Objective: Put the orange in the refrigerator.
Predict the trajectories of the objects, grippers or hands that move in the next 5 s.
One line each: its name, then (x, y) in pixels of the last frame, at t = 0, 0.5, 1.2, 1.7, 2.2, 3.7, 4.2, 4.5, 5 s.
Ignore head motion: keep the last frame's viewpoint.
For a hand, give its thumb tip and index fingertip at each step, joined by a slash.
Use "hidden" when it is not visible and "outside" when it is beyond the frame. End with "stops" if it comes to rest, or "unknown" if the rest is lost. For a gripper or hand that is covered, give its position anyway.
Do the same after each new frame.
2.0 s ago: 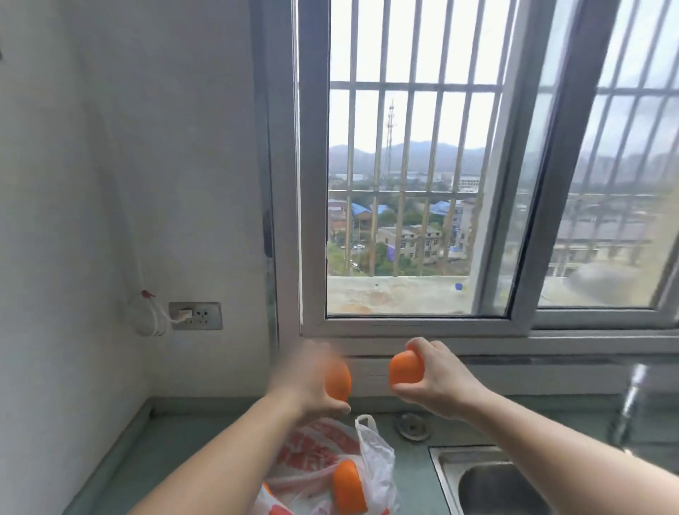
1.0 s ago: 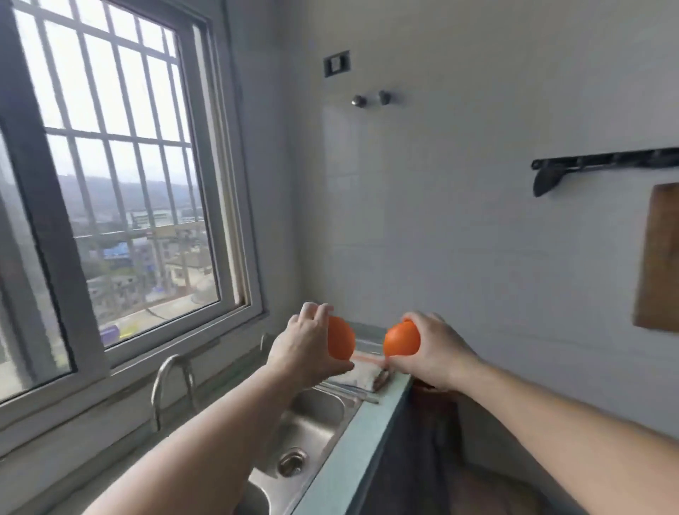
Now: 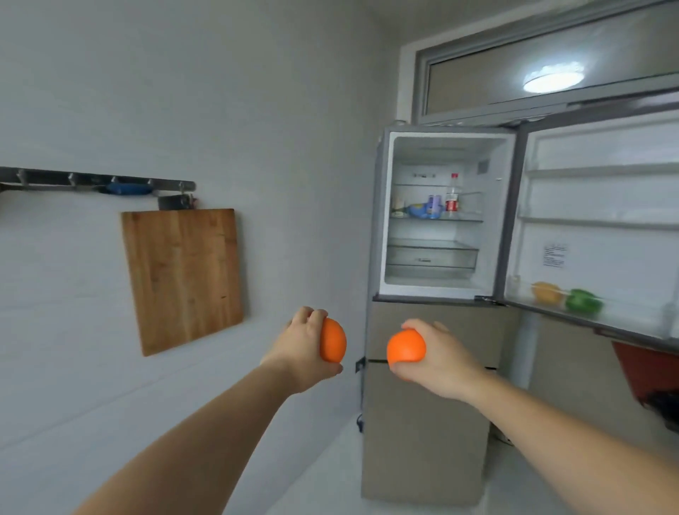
orange: (330, 341) (443, 331) (445, 297) (414, 271) (419, 249) (410, 233) (410, 234) (413, 232) (415, 229)
orange: (406, 349) (523, 352) (500, 315) (456, 279) (448, 255) (426, 235) (426, 235) (426, 233) (431, 233)
left hand: (345, 365)/(325, 309) (458, 354)/(432, 297) (456, 314)/(443, 276) (423, 283)/(411, 257) (427, 257)/(413, 239) (414, 237)/(408, 232) (411, 237)/(407, 232) (417, 237)/(411, 229) (422, 235)/(414, 228)
right hand: (391, 366)/(399, 329) (507, 362)/(516, 327) (486, 320)/(496, 297) (444, 282)/(454, 266) (441, 257)/(451, 245) (421, 238)/(426, 231) (420, 236)/(427, 232) (422, 233)/(429, 229) (429, 237)/(433, 233)

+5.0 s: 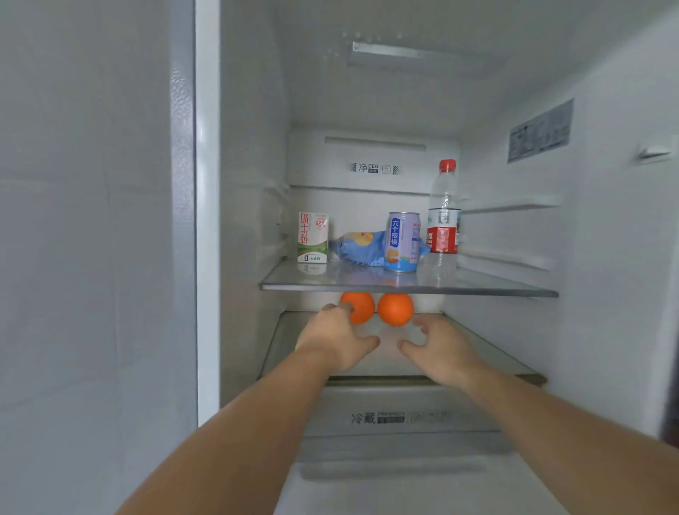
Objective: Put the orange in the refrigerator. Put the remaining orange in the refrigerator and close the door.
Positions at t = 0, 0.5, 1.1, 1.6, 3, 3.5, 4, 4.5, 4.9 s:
left hand: (376, 338)/(352, 307) (366, 399)/(351, 345) outside/(535, 427) outside unknown
right hand: (398, 342)/(409, 323) (432, 397)/(440, 355) outside unknown

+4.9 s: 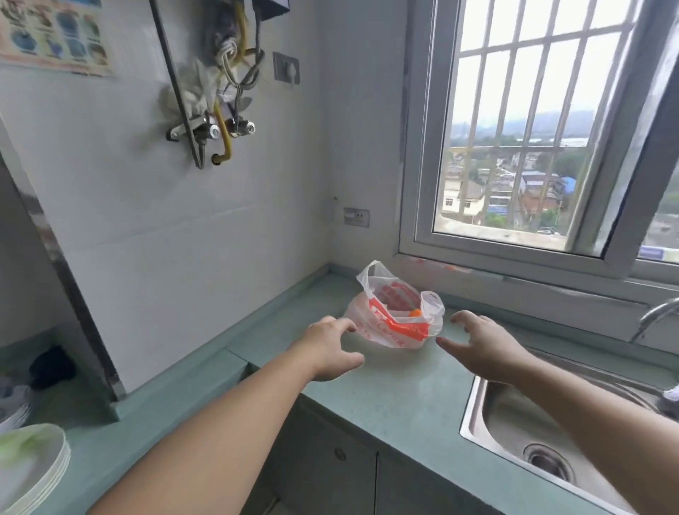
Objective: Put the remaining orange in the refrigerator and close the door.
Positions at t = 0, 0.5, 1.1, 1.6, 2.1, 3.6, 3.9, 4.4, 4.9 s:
orange: hidden hidden hidden hidden (359, 303) (494, 270) (660, 305) hidden hidden
orange: (415, 314) (415, 314) (415, 314) (408, 309) (401, 314) (560, 288) outside hidden hidden
left hand: (362, 352)/(358, 325) (390, 287)/(386, 274) (396, 280)/(395, 278) (367, 305)/(371, 299) (354, 312)/(355, 307) (491, 287)/(511, 250) (657, 330)/outside unknown
right hand: (434, 336)/(449, 318) (430, 276)/(440, 273) (409, 275)/(418, 270) (403, 309)/(406, 303) (390, 313)/(402, 306) (535, 296)/(575, 270) outside unknown

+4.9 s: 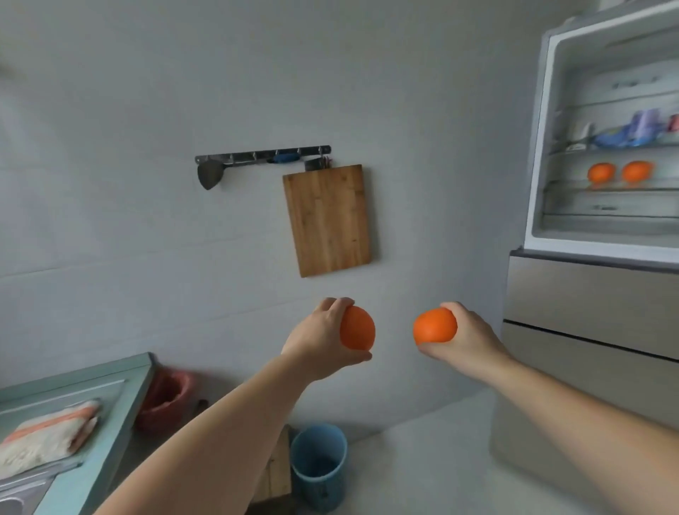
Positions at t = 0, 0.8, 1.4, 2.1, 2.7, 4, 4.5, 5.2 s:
orange: (355, 329) (498, 246) (570, 219) (605, 172) (596, 174) stops
orange: (435, 328) (592, 259) (639, 225) (655, 172) (628, 174) stops
left hand: (373, 352)/(353, 297) (507, 260)/(502, 223) (579, 231)/(573, 203) (617, 174)/(599, 161) (601, 183)/(596, 165) (604, 186)/(593, 163) (603, 203)/(595, 184) (678, 226)/outside
right hand: (418, 348)/(436, 311) (567, 264)/(593, 239) (619, 227)/(645, 208) (636, 174)/(656, 164) (615, 179)/(632, 164) (612, 183)/(635, 166) (627, 197)/(651, 181) outside

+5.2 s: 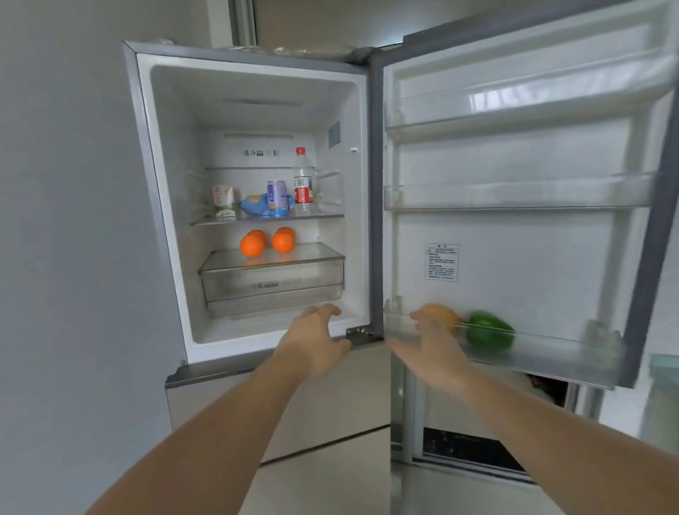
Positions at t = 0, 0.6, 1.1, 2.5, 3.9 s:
refrigerator door: (515, 196) (515, 196) (513, 204) (356, 234) (263, 205)
left hand: (348, 339)/(340, 306) (581, 347)/(564, 324) (613, 343)/(592, 352) (419, 403)/(410, 343) (149, 273)/(161, 257)
right hand: (384, 336)/(403, 313) (655, 311)/(657, 308) outside/(675, 307) (401, 390)/(422, 360) (200, 333)/(191, 290)

